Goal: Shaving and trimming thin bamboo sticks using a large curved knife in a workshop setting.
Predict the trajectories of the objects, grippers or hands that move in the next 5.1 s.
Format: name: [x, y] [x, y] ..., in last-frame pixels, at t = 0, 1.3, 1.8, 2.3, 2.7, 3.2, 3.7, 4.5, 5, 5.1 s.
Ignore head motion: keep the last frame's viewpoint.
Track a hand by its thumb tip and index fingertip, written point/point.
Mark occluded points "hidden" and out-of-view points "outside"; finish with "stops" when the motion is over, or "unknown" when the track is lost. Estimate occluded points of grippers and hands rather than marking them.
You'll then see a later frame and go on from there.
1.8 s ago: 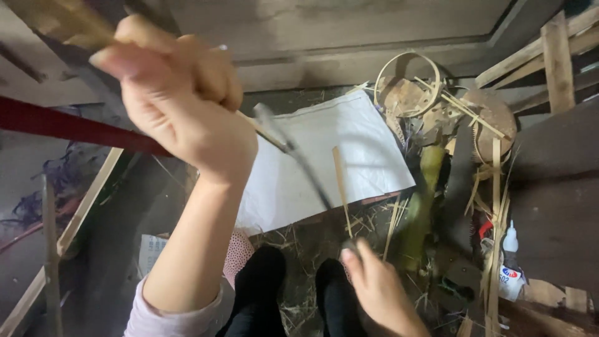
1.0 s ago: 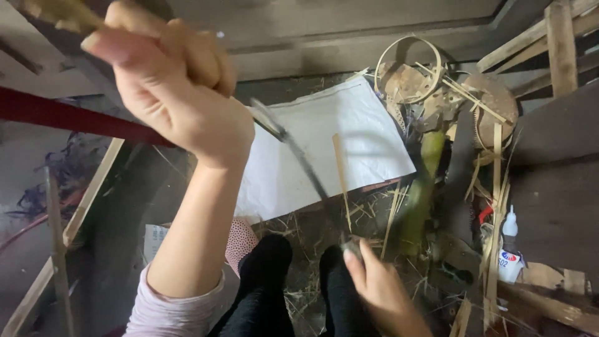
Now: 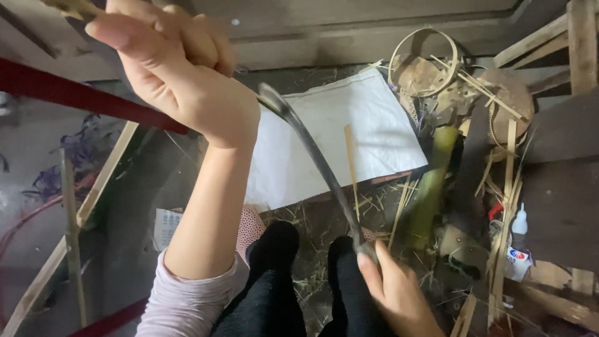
large curved knife with long handle: [341, 199] [387, 219] [404, 226] [383, 247] [355, 205] [336, 213] [339, 216] [338, 203] [346, 198] [341, 187]
long thin bamboo strip: [256, 97] [223, 132] [264, 133] [247, 135] [211, 167] [139, 246] [181, 184] [172, 150] [165, 156] [153, 148]
left hand: [117, 60]/[182, 32] outside outside outside [195, 72]/[123, 53] unknown
right hand: [364, 262]/[368, 256] [390, 281]/[397, 274] [400, 282]/[405, 273] [389, 301]/[390, 297] [362, 264]/[357, 265] [350, 274]/[346, 272] [351, 270]/[351, 275] [352, 255]/[355, 257] [358, 256]/[363, 260] [354, 250]/[364, 234]

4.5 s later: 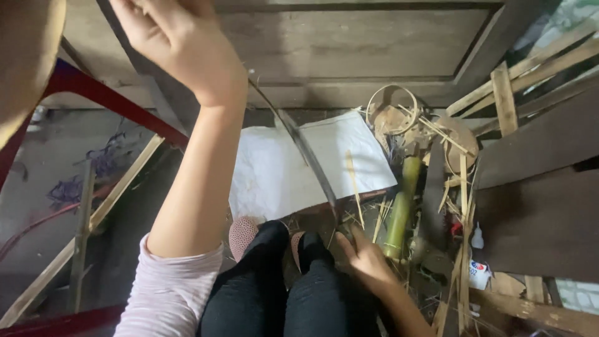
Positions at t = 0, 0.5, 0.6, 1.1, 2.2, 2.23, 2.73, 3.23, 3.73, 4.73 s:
large curved knife with long handle: [329, 195] [335, 193] [331, 185] [333, 195] [382, 204] [383, 205] [395, 218] [350, 172] [329, 179] [333, 190]
long thin bamboo strip: [258, 91] [258, 91] [255, 83] [254, 87] [260, 105] [261, 104] [279, 92] [294, 103] [279, 92] [277, 92]
left hand: outside outside outside outside outside outside outside outside outside [157, 2]/outside
right hand: [341, 236]/[343, 242] [346, 240]/[350, 248] [343, 236]/[350, 226] [344, 234]/[347, 240] [380, 248]/[384, 250] [382, 250]/[385, 254] [395, 265]/[394, 265] [360, 214]/[357, 228] [337, 211]/[339, 226] [341, 224]/[340, 236]

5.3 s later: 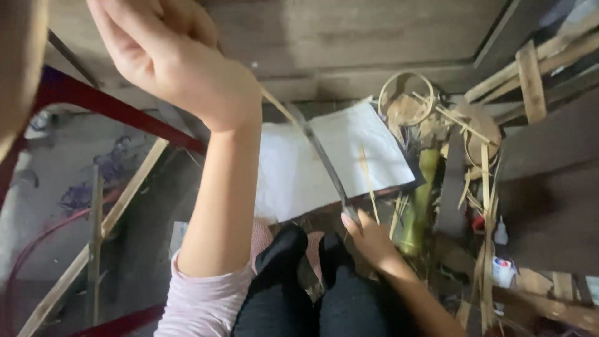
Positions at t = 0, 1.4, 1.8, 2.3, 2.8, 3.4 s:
large curved knife with long handle: [338, 184] [327, 183] [327, 186] [344, 132] [344, 104] [410, 59]
long thin bamboo strip: [270, 97] [243, 110] [232, 107] [243, 133] [343, 63] [413, 91]
left hand: outside [75, 16]/outside [60, 24]/outside outside unknown
right hand: [346, 221]/[348, 227] [331, 218]/[345, 210] [329, 210]/[339, 207] [319, 176]/[335, 166] [319, 132]/[335, 144] [397, 83]/[384, 110]

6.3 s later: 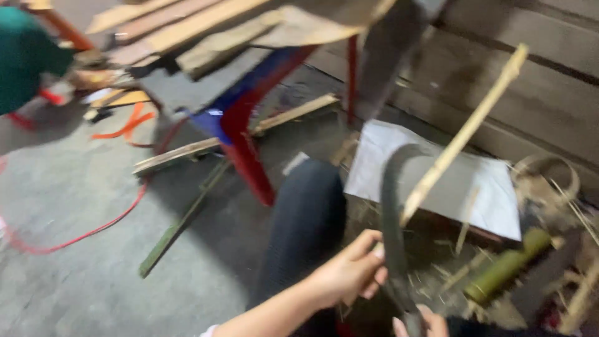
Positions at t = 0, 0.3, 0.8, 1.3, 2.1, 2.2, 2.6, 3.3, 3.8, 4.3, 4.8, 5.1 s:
large curved knife with long handle: [398, 276] [379, 272] [369, 275] [377, 262] [373, 253] [356, 259] [439, 239] [430, 242] [389, 249] [361, 276] [355, 280] [356, 283]
long thin bamboo strip: [440, 167] [431, 185] [420, 189] [415, 195] [404, 194] [407, 190] [366, 222] [433, 225] [408, 212] [398, 205] [400, 211] [401, 216]
left hand: [381, 250]/[388, 249] [366, 251]/[377, 247] [360, 240]/[364, 244] [349, 245]/[350, 254] [321, 237]/[326, 240] [316, 238]/[324, 238] [313, 246]/[314, 255] [336, 266]/[341, 255] [358, 238]/[365, 240] [342, 238]/[351, 243] [340, 249]/[350, 249] [343, 253]/[348, 255]
right hand: [395, 326]/[412, 318] [380, 309]/[407, 294] [374, 303]/[385, 298] [384, 289]/[390, 300] [377, 285]/[384, 296] [374, 283]/[382, 290] [436, 263]/[425, 287] [446, 248]/[415, 225] [387, 266]/[394, 244] [357, 290]/[377, 268] [355, 292]/[373, 289] [355, 294]/[375, 293]

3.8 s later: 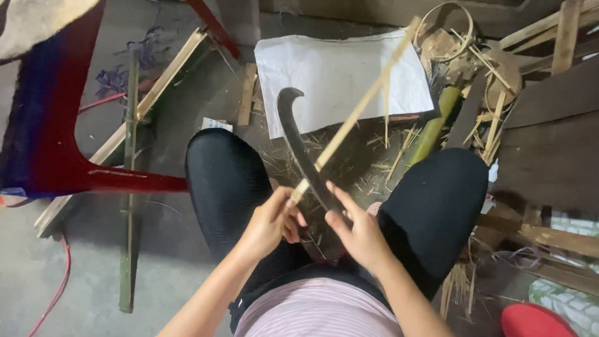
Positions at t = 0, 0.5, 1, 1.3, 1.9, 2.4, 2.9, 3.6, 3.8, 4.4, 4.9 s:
large curved knife with long handle: [325, 197] [310, 233] [310, 234] [312, 234] [311, 233] [317, 226] [316, 209] [311, 228] [359, 180] [324, 209] [320, 218]
long thin bamboo strip: [329, 152] [318, 147] [323, 151] [326, 156] [319, 152] [325, 148] [307, 170] [308, 152] [313, 192] [303, 165] [310, 140]
left hand: [291, 202]/[300, 199] [276, 209]/[287, 209] [281, 218]/[290, 213] [285, 220]/[291, 219] [282, 223]/[291, 220] [288, 208]/[298, 210] [285, 209]/[294, 216] [275, 205]/[287, 191] [283, 230]/[290, 237] [281, 211]/[285, 219] [281, 197]/[294, 192]
right hand: [327, 216]/[329, 188] [311, 248]/[322, 217] [312, 246]/[329, 233] [314, 247]/[333, 234] [314, 241]/[337, 236] [318, 234]/[338, 234] [332, 223]/[340, 211] [330, 241]/[330, 228] [359, 204]/[363, 206] [342, 225]/[345, 220] [333, 236]/[339, 230]

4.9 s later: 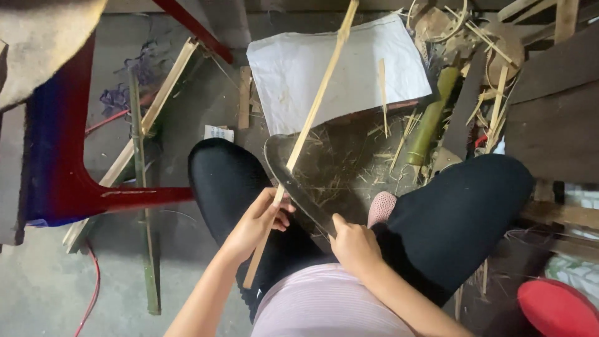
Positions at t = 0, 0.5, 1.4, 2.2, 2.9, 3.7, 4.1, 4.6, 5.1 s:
large curved knife with long handle: [319, 218] [319, 222] [331, 209] [356, 182] [319, 181] [305, 235] [304, 243] [334, 188] [302, 229]
long thin bamboo strip: [299, 143] [295, 159] [288, 184] [283, 188] [316, 184] [293, 161] [293, 176] [283, 206] [288, 170]
left hand: [277, 203]/[289, 196] [284, 193]/[290, 178] [271, 219]/[281, 202] [270, 220]/[277, 201] [289, 233]/[292, 218] [269, 212]/[273, 212] [269, 230]/[276, 220] [263, 243]/[273, 250] [267, 213]/[273, 200]
right hand: [333, 235]/[339, 228] [335, 240]/[340, 235] [341, 231]/[346, 229] [353, 191]/[354, 216] [309, 195]/[318, 208] [311, 248]/[327, 232] [309, 254]/[328, 239] [339, 201]/[350, 214] [308, 240]/[324, 230]

